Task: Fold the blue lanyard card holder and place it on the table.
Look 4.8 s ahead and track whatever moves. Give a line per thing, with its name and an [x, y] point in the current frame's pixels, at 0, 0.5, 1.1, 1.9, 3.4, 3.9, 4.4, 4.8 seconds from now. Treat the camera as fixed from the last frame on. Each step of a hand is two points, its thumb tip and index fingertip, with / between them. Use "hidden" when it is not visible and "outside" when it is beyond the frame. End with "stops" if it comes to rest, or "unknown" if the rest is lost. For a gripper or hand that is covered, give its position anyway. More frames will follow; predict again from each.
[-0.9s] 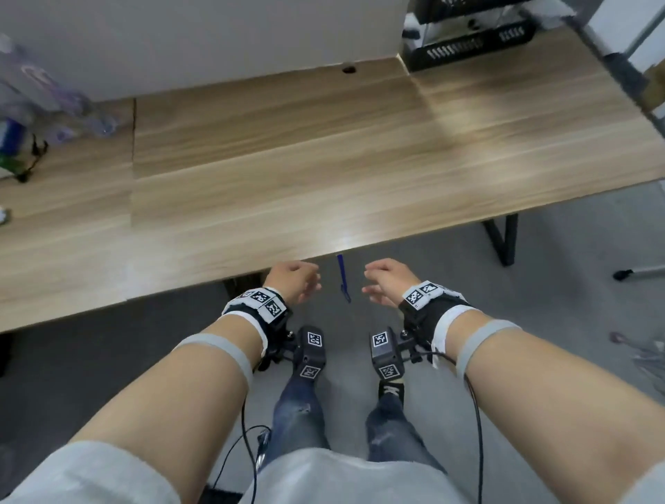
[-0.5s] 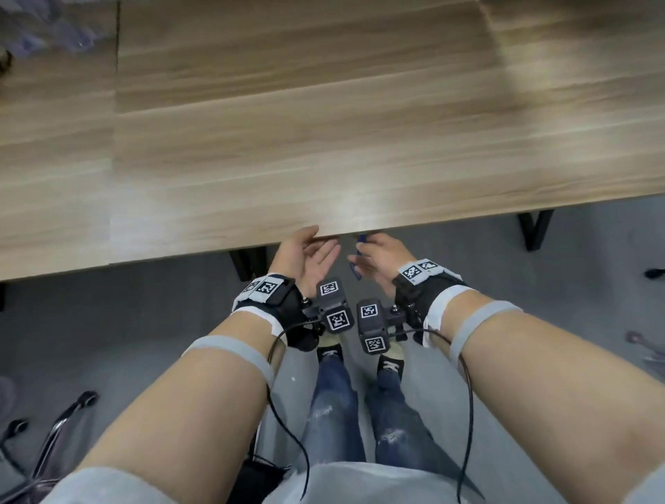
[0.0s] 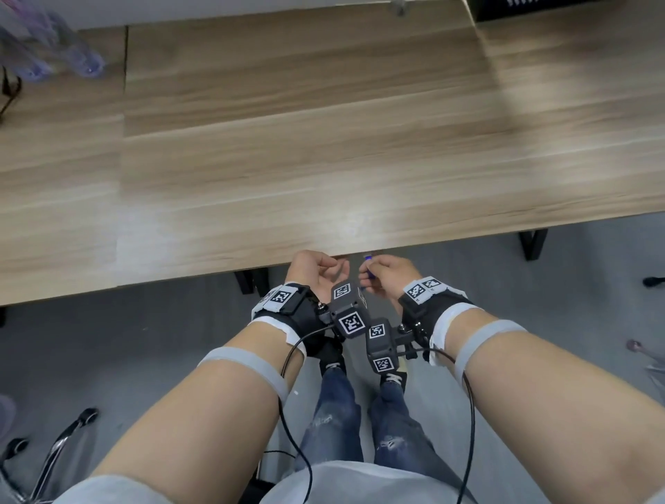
blue lanyard card holder: [368, 264] [375, 270] [360, 204] outside outside outside outside outside
left hand: [336, 269]/[339, 261] [333, 272]/[338, 261] [370, 218]/[379, 203] outside outside outside outside outside
right hand: [371, 265]/[361, 272] [376, 282]/[367, 288] [357, 20]/[342, 42] outside outside outside outside outside

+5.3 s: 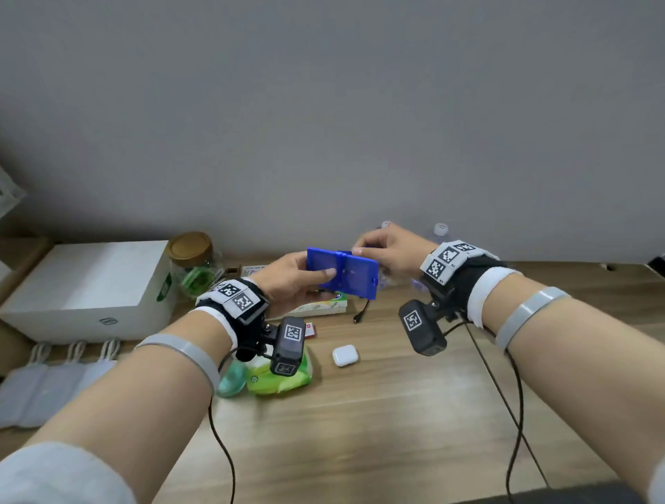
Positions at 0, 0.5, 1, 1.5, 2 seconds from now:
blue lanyard card holder: [343, 272] [336, 254] [352, 271] [354, 321] [380, 334]
left hand: [335, 274]/[344, 263] [329, 253]/[335, 247] [343, 269]/[349, 264] [352, 329]/[352, 320] [370, 346]/[363, 341]
right hand: [356, 253]/[353, 262] [350, 277]/[343, 275] [367, 300]/[365, 291] [365, 335]/[363, 333] [390, 339]/[390, 335]

